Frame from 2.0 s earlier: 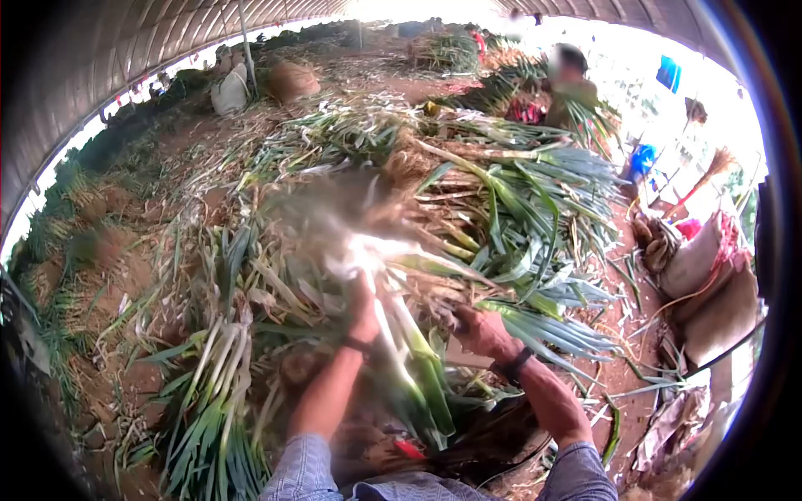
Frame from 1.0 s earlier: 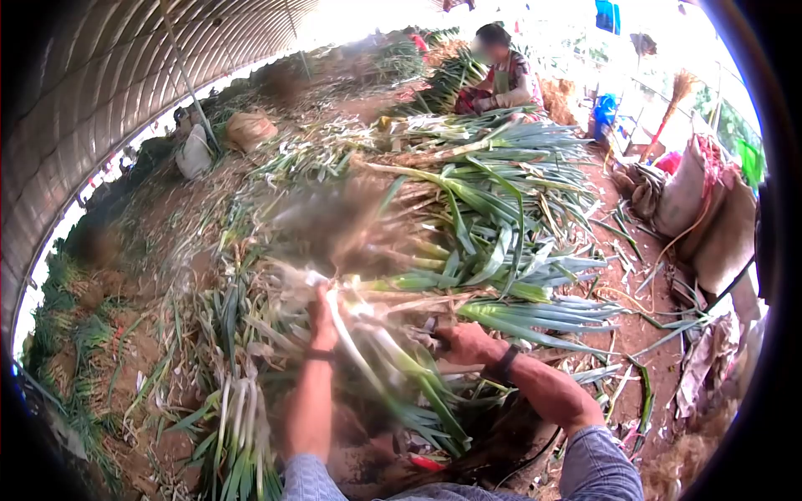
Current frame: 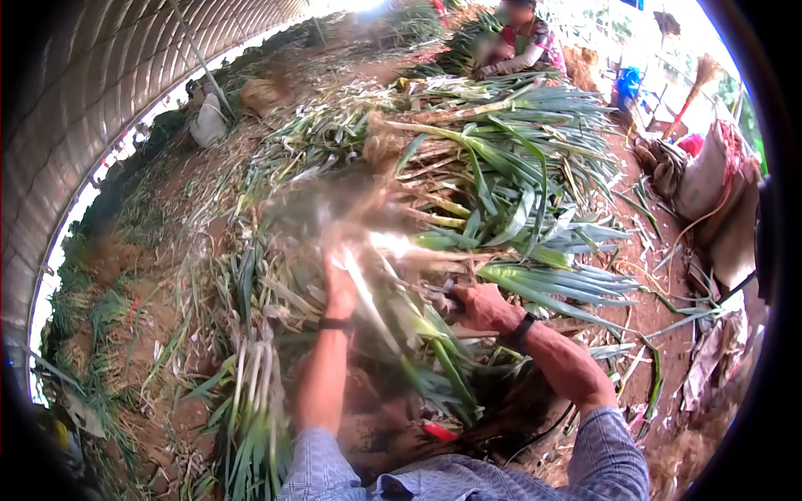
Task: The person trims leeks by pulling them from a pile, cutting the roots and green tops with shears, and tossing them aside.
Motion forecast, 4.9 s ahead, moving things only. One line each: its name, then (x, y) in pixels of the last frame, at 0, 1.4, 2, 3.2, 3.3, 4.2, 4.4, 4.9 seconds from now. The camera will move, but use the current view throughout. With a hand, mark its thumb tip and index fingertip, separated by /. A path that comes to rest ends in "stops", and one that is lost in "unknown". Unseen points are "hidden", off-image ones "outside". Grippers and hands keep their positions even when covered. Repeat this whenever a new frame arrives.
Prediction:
metal trimming tool with dark handle: (445, 301) (481, 326) (484, 318) (526, 291) (529, 289) (513, 311) (501, 315) (487, 306)
slender curved leek: (382, 328) (259, 323) hidden (216, 445) stops
long white-stemmed leek: (486, 272) (486, 272) (486, 272) (486, 272) (486, 272) (440, 288) stops
left hand: (321, 247)/(339, 235) (243, 240)/(236, 238) (329, 329)/(316, 290) (439, 274)/(440, 252) (442, 273)/(445, 252) (402, 284)/(399, 276) (425, 304)/(429, 304) (439, 292)/(440, 294)
right hand: (454, 315)/(453, 299) (496, 338)/(498, 327) (498, 334)/(497, 325) (538, 309)/(540, 305) (540, 307)/(543, 303) (523, 325)/(523, 313) (514, 325)/(514, 317) (495, 318)/(500, 309)

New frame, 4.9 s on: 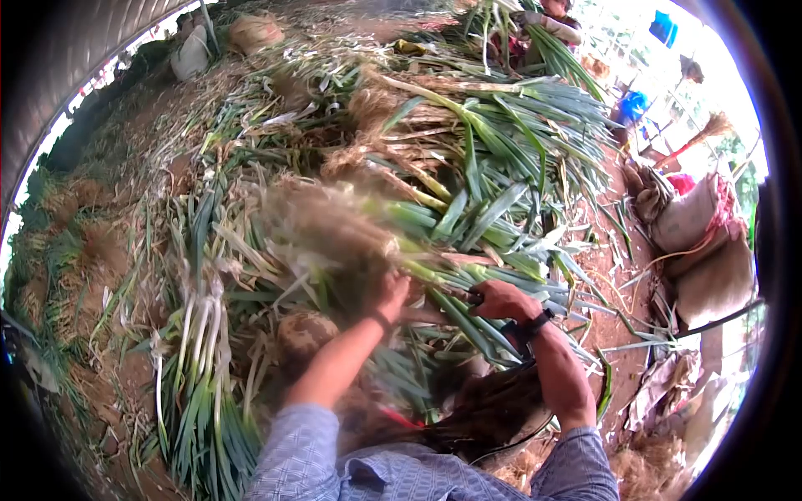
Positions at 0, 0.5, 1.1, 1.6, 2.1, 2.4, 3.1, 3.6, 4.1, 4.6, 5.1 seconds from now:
metal trimming tool with dark handle: (464, 296) (479, 291) (435, 283) (408, 265) (472, 296) (489, 302) (464, 300) (468, 288) (505, 304) (486, 291) (483, 284)
long white-stemmed leek: (411, 267) (419, 273) (407, 271) (387, 266) (404, 261) (408, 255) (437, 302) (425, 302) (418, 300) (418, 295) (414, 292)
pale yellow-green leek: hidden hidden hidden hidden hidden hidden (473, 274) (473, 274) (473, 274) (462, 263) (450, 255)
left hand: (410, 270)/(410, 271) (434, 286)/(437, 291) (445, 296)/(452, 300) (447, 295)/(451, 298) (396, 262)/(415, 269) (384, 244)/(391, 243) (446, 301)/(449, 304) (414, 283)/(421, 287) (408, 260)/(412, 260) (400, 252)/(402, 249) (394, 248)/(400, 248)
right hand: (471, 311)/(476, 301) (490, 312)/(495, 303) (449, 295)/(452, 287) (415, 280)/(419, 272) (484, 315)/(489, 305) (497, 321)/(502, 312) (477, 308)/(475, 299) (474, 301)/(477, 295) (515, 321)/(519, 313) (493, 307)/(497, 299) (490, 304)/(495, 296)

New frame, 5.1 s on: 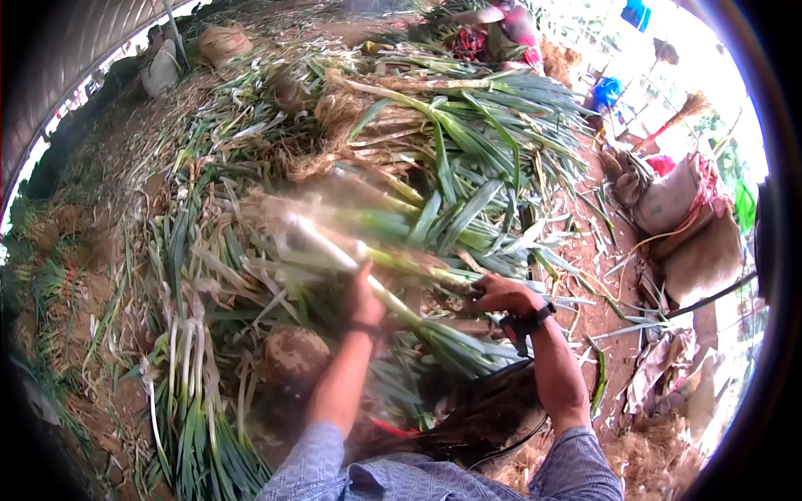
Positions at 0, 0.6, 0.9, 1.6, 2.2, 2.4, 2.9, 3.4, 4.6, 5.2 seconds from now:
metal trimming tool with dark handle: (461, 289) (456, 300) (429, 292) (391, 275) (411, 295) (419, 300) (458, 317) (425, 299) (408, 286) (430, 282)
long white-stemmed leek: (391, 302) (372, 302) (371, 306) (385, 316) (386, 321) (384, 320) (329, 293) (315, 291) (332, 292) (333, 293)
pale yellow-green leek: (420, 268) (412, 304) (412, 320) (417, 322) (421, 328) (421, 334) (362, 314) (346, 310) (365, 314) (372, 328)
left hand: (367, 258)/(374, 258) (348, 263)/(363, 259) (358, 272)/(372, 271) (381, 289)/(386, 279) (377, 296)/(385, 293) (360, 285)/(373, 282) (302, 226)/(302, 226) (296, 226)/(309, 224) (323, 241)/(319, 233) (322, 238)/(332, 232)
right hand: (470, 310)/(475, 300) (471, 317)/(465, 300) (448, 305)/(443, 295) (403, 287)/(404, 277) (423, 308)/(418, 295) (431, 316)/(424, 299) (474, 334)/(468, 315) (439, 310)/(438, 300) (419, 300)/(419, 283) (437, 296)/(445, 293)

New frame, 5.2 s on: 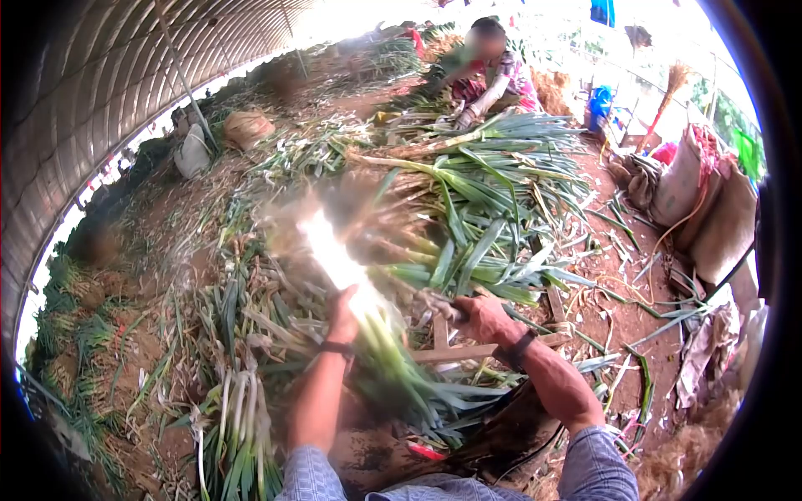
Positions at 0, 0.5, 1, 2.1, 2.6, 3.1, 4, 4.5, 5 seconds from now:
metal trimming tool with dark handle: (442, 308) (432, 332) (453, 327) (475, 306) (495, 298) (486, 333) (455, 326) (475, 339) (457, 322)
long white-stemmed leek: (367, 328) (362, 339) (200, 295) hidden hidden hidden hidden hidden hidden
pale yellow-green leek: (382, 326) (376, 338) (218, 290) hidden hidden hidden hidden hidden hidden
thick green leek: (411, 274) (411, 274) (411, 274) (403, 270) (418, 287) (401, 335) (380, 323) (397, 320) (409, 317)
left hand: (354, 284)/(362, 281) (341, 284)/(341, 283) (142, 220)/(146, 222) (393, 287)/(388, 279) (418, 305)/(419, 282) (400, 342)/(400, 322) (340, 316)/(350, 315) (369, 304)/(369, 305) (398, 306)/(400, 302)
right hand: (448, 318)/(456, 316) (445, 340)/(442, 328) (462, 336)/(457, 324) (482, 321)/(486, 313) (502, 312)/(506, 308) (501, 347)/(500, 338) (469, 339)/(468, 329) (490, 351)/(491, 340) (465, 331)/(470, 323)

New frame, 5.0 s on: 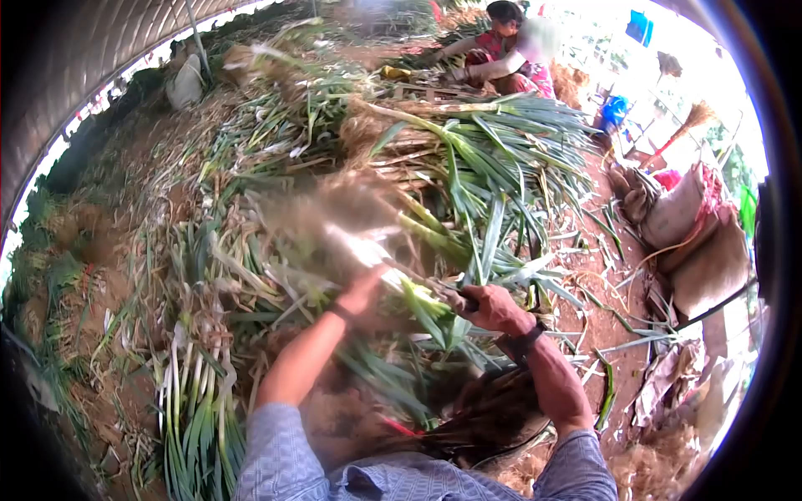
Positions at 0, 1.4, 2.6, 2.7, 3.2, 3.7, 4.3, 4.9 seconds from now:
metal trimming tool with dark handle: (451, 297) (451, 293) (460, 298) (468, 299) (470, 305) (452, 309) (474, 298) (472, 303)
thick green leek: (401, 283) (376, 267) (381, 267) (382, 265) (404, 265) (406, 262) (402, 277) (407, 269)
left hand: (387, 269)/(389, 264) (352, 244)/(348, 244) (362, 251)/(363, 248) (356, 248)/(358, 245) (357, 240)/(379, 235) (360, 239)/(386, 237) (356, 252)/(365, 249) (377, 262)/(377, 260)
right hand: (459, 308)/(464, 299) (462, 310)/(467, 298) (472, 316)/(472, 302) (482, 318)/(482, 304) (476, 318)/(478, 306) (463, 321)/(462, 306) (483, 318)/(490, 315) (479, 317)/(481, 307)

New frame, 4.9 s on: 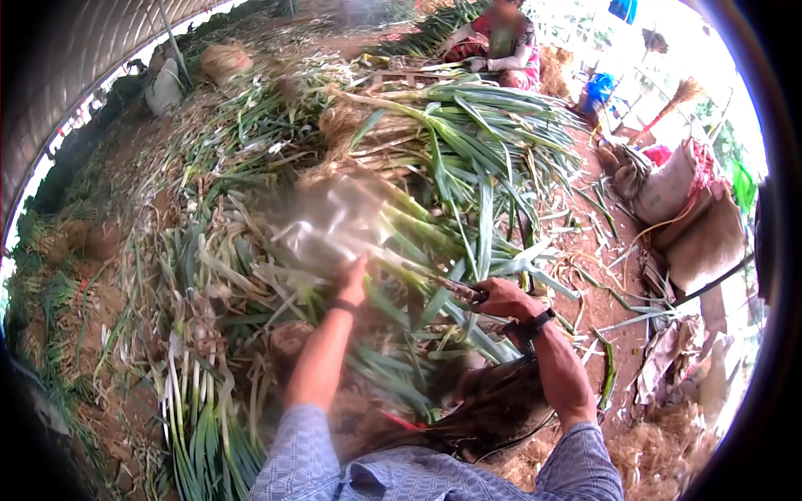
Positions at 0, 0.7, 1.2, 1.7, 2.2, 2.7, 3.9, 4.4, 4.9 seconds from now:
metal trimming tool with dark handle: (464, 292) (461, 288) (453, 293) (445, 297) (447, 274) (423, 273) (412, 292) (426, 301) (441, 293)
thick green leek: (395, 261) (392, 267) (389, 264) (392, 266) (385, 258) (386, 266) (374, 295) (369, 302) (111, 282)
left hand: (364, 255)/(364, 253) (365, 262)/(366, 259) (347, 259)/(330, 256) (338, 251)/(333, 253) (330, 229)/(338, 225) (344, 247)/(357, 239) (281, 251)/(309, 243) (315, 263)/(326, 264) (56, 197)/(72, 211)
right hand: (472, 306)/(473, 296) (473, 306)/(474, 293) (466, 309)/(466, 300) (460, 312)/(456, 298) (455, 288)/(455, 275) (431, 280)/(434, 275) (433, 305)/(423, 291) (438, 316)/(439, 304) (462, 312)/(459, 303)

